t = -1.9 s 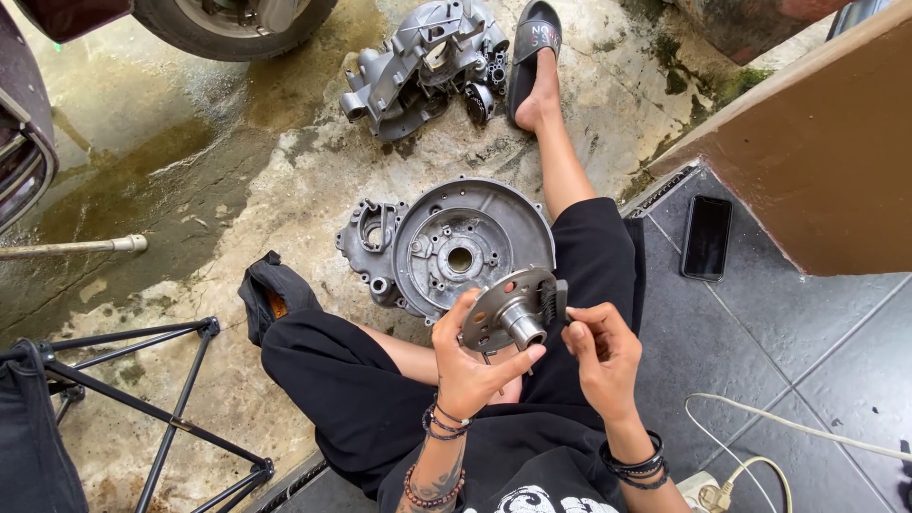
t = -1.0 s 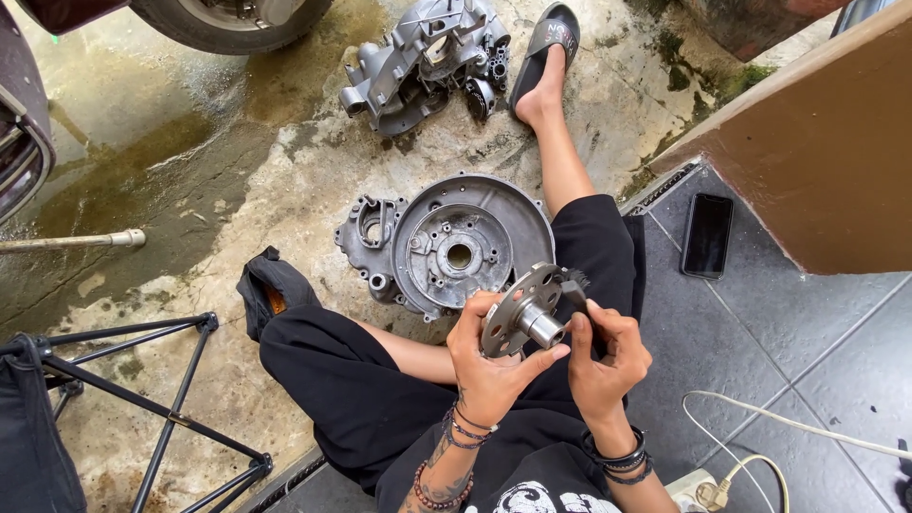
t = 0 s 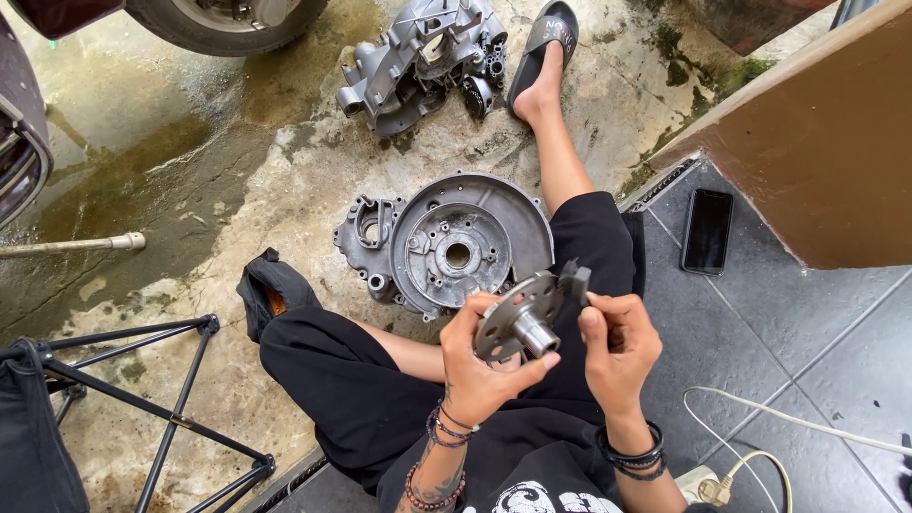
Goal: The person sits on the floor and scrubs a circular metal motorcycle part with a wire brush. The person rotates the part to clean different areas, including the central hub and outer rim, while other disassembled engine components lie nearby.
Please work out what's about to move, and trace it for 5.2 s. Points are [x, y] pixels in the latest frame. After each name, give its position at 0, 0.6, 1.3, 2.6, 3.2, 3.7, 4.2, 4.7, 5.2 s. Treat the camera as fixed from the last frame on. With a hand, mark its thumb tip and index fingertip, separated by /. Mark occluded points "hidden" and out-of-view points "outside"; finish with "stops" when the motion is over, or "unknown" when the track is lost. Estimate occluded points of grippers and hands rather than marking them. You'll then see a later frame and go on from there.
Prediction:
perforated round metal plate with hub: [519, 316] [518, 315] [514, 312] [519, 317] [539, 321] [538, 323] [534, 328] [532, 323] [507, 305]
black wire brush: [583, 298] [578, 301] [577, 308] [613, 301] [600, 304] [573, 331] [604, 299] [605, 301] [621, 289]
left hand: [553, 352]/[507, 309] [552, 350]/[507, 313] [547, 345]/[511, 287] [548, 350]/[516, 285] [565, 349]/[549, 290] [564, 354]/[560, 292] [572, 365]/[551, 293] [568, 358]/[542, 297] [534, 344]/[478, 275]
right hand: [588, 311]/[587, 307] [584, 313]/[583, 307] [577, 312]/[578, 306] [610, 299]/[615, 297] [573, 310]/[594, 305] [549, 337]/[578, 326] [583, 306]/[612, 303] [583, 307]/[607, 305] [616, 292]/[627, 288]

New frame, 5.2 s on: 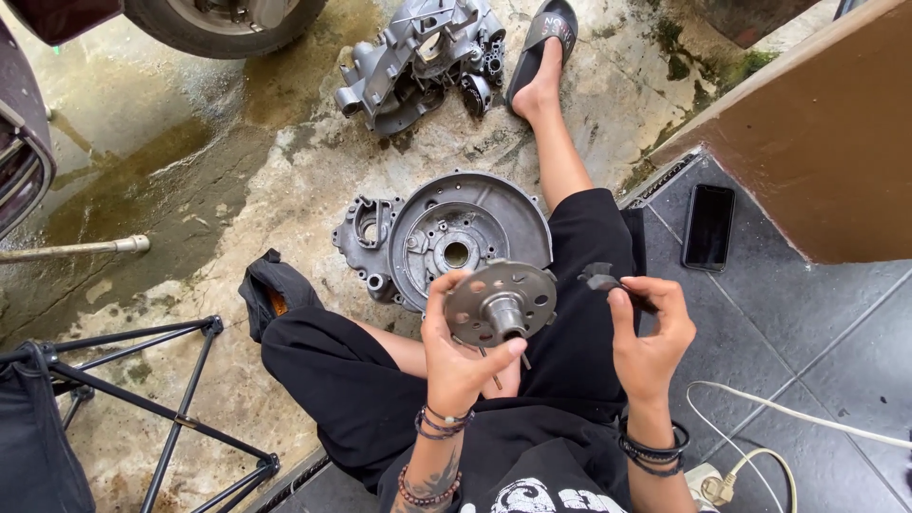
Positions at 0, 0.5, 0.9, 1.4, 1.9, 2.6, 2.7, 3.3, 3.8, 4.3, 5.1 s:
perforated round metal plate with hub: [500, 304] [500, 295] [500, 296] [484, 292] [487, 292] [489, 296] [484, 294] [479, 295] [485, 286] [474, 286] [547, 276]
black wire brush: [617, 286] [563, 315] [551, 317] [527, 352] [533, 331] [527, 349] [534, 340] [535, 340] [534, 331] [556, 315] [639, 312]
left hand: [528, 343]/[472, 273] [500, 322]/[475, 262] [458, 310]/[480, 255] [433, 309]/[457, 249] [408, 309]/[468, 242] [412, 318]/[471, 246] [405, 318]/[466, 245] [401, 322]/[461, 246] [407, 304]/[466, 238] [392, 314]/[450, 242] [482, 293]/[473, 242]
right hand: [612, 289]/[623, 285] [560, 329]/[570, 293] [545, 339]/[545, 302] [531, 364]/[522, 332] [534, 342]/[532, 335] [527, 354]/[526, 350] [535, 348]/[533, 343] [537, 348]/[532, 343] [537, 338]/[532, 332] [550, 329]/[553, 307] [592, 289]/[588, 285]

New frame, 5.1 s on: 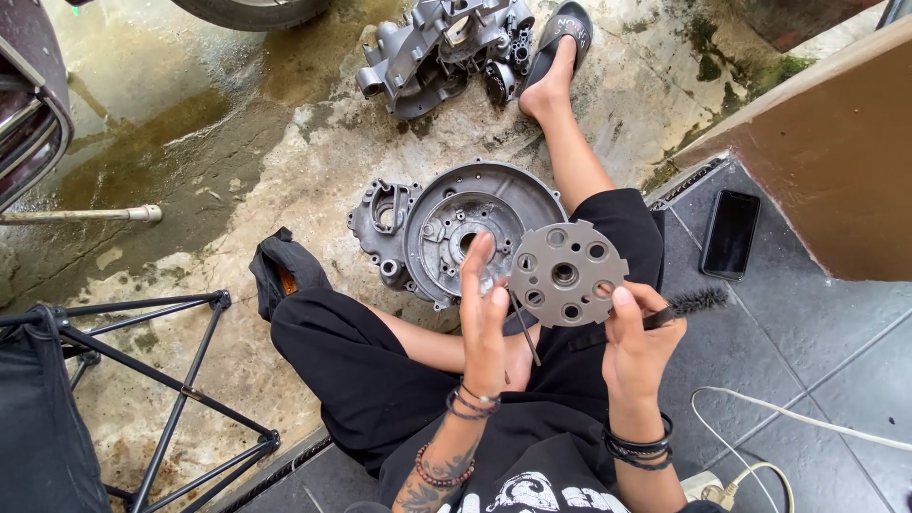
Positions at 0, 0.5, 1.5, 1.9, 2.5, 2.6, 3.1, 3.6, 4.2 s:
perforated round metal plate with hub: [566, 274] [515, 290] [526, 297] [511, 299] [515, 296] [512, 295] [520, 298] [525, 299] [532, 305]
black wire brush: [658, 316] [605, 283] [576, 301] [554, 327] [536, 340] [536, 343] [544, 327] [544, 315] [546, 324]
left hand: [504, 289]/[495, 235] [447, 300]/[501, 259] [478, 322]/[515, 269] [455, 321]/[496, 271] [462, 296]/[502, 258] [458, 297]/[500, 267] [460, 292]/[510, 261] [460, 293]/[520, 259] [473, 296]/[535, 280]
right hand: [612, 290]/[607, 286] [614, 301]/[617, 270] [579, 311]/[577, 300] [560, 335]/[560, 322] [541, 341]/[536, 335] [537, 344]/[533, 339] [539, 334]/[535, 327] [538, 325]/[534, 319] [543, 327]/[541, 318]

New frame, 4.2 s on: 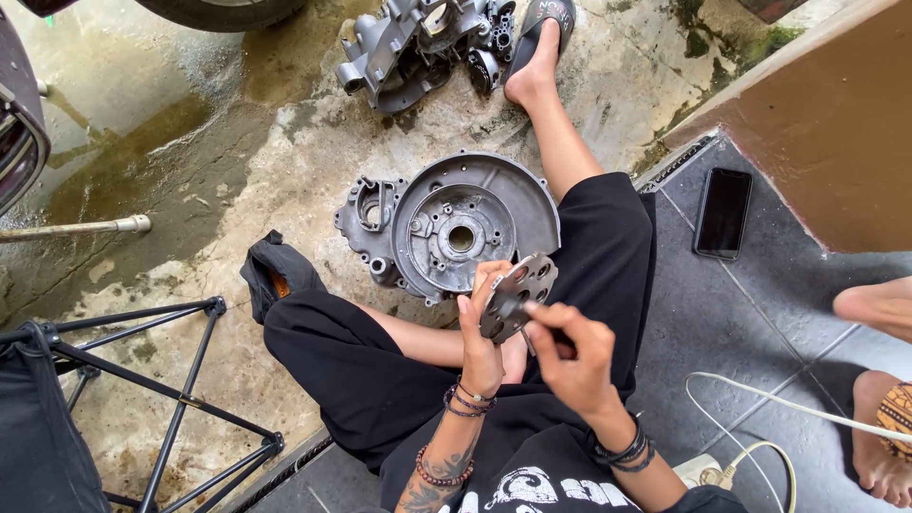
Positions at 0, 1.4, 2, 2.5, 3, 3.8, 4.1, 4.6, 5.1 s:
perforated round metal plate with hub: [519, 298] [524, 298] [518, 297] [513, 298] [513, 302] [517, 299] [514, 301] [528, 294] [493, 283]
black wire brush: [533, 316] [540, 317] [540, 322] [538, 327] [538, 326] [545, 315] [557, 304] [561, 283] [523, 280]
left hand: [459, 292]/[521, 272] [464, 289]/[528, 276] [458, 290]/[526, 272] [447, 288]/[513, 268] [446, 288]/[506, 262] [456, 297]/[536, 282] [452, 297]/[529, 284] [471, 309]/[535, 266] [448, 310]/[500, 256]
right hand: [530, 320]/[528, 311] [541, 319]/[539, 310] [541, 329]/[541, 319] [536, 330]/[535, 320] [534, 329]/[532, 320] [549, 310]/[547, 301] [558, 300]/[555, 289] [563, 298]/[580, 267] [523, 298]/[538, 254]

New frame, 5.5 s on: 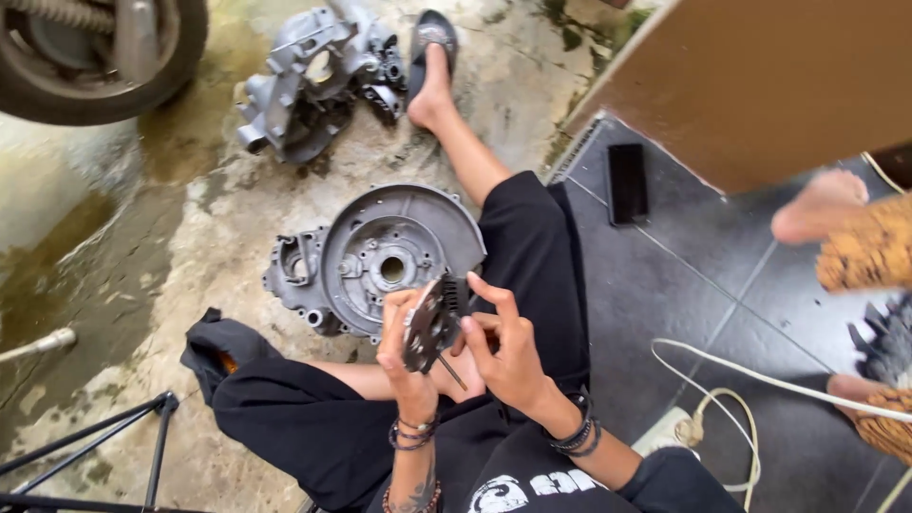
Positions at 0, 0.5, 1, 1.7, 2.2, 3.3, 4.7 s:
perforated round metal plate with hub: [426, 322] [448, 347] [432, 339] [439, 346] [432, 332] [420, 323] [430, 328]
black wire brush: [459, 306] [481, 309] [460, 326] [461, 307] [446, 330] [438, 344] [458, 316]
left hand: [382, 357]/[438, 297] [435, 361]/[459, 319] [394, 365]/[441, 316] [416, 351]/[456, 318] [391, 344]/[440, 322] [384, 339]/[412, 302] [399, 350]/[412, 299]
right hand: [464, 323]/[470, 278] [480, 328]/[487, 282] [461, 344]/[463, 300] [469, 320]/[473, 277] [454, 352]/[448, 315] [448, 365]/[438, 327] [465, 348]/[459, 312]

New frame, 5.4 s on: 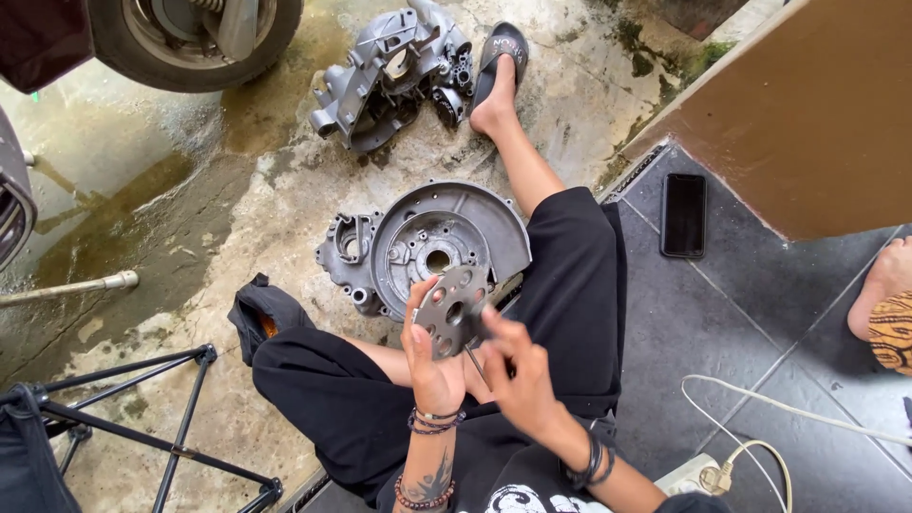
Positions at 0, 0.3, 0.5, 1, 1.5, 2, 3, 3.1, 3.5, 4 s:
black wire brush: [484, 319] [472, 338] [504, 290] [502, 304] [491, 310] [479, 304] [486, 303] [479, 311] [484, 312] [497, 302]
left hand: [415, 329]/[434, 281] [412, 328]/[434, 282] [423, 333]/[448, 287] [427, 333]/[449, 290] [414, 333]/[429, 288] [393, 329]/[418, 282] [398, 322]/[422, 278] [398, 325]/[422, 281] [408, 335]/[427, 292] [399, 333]/[428, 287]
right hand: [491, 346]/[488, 311] [483, 350]/[483, 314] [506, 310]/[509, 275] [501, 327]/[503, 292] [494, 337]/[495, 302] [489, 323]/[484, 288] [499, 312]/[477, 289] [497, 317]/[476, 293] [501, 329]/[489, 306] [510, 314]/[496, 288]

